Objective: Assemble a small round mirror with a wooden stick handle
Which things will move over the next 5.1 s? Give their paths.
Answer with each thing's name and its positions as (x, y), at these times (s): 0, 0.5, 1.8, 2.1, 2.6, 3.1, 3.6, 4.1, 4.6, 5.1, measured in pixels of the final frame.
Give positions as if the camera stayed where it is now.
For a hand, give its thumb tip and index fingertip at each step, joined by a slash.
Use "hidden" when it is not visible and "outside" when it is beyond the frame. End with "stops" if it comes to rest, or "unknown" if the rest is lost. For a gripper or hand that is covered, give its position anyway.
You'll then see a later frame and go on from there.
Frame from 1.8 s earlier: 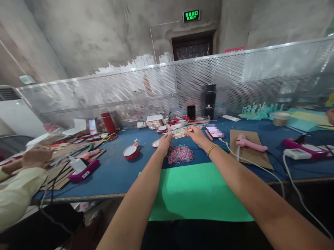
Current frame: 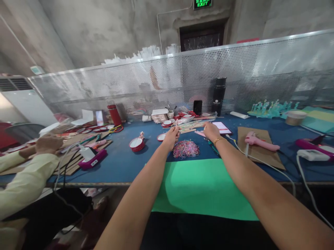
short pale wooden stick: (199, 123) (206, 120) (192, 132) (192, 132) (195, 131) (192, 132) stops
thin pink strip: (176, 126) (180, 134) stops
left hand: (180, 126)/(181, 130) (183, 131)/(183, 131) (186, 135)/(184, 138) stops
right hand: (204, 128)/(203, 126) (200, 117)/(196, 119) (187, 131)/(187, 134) stops

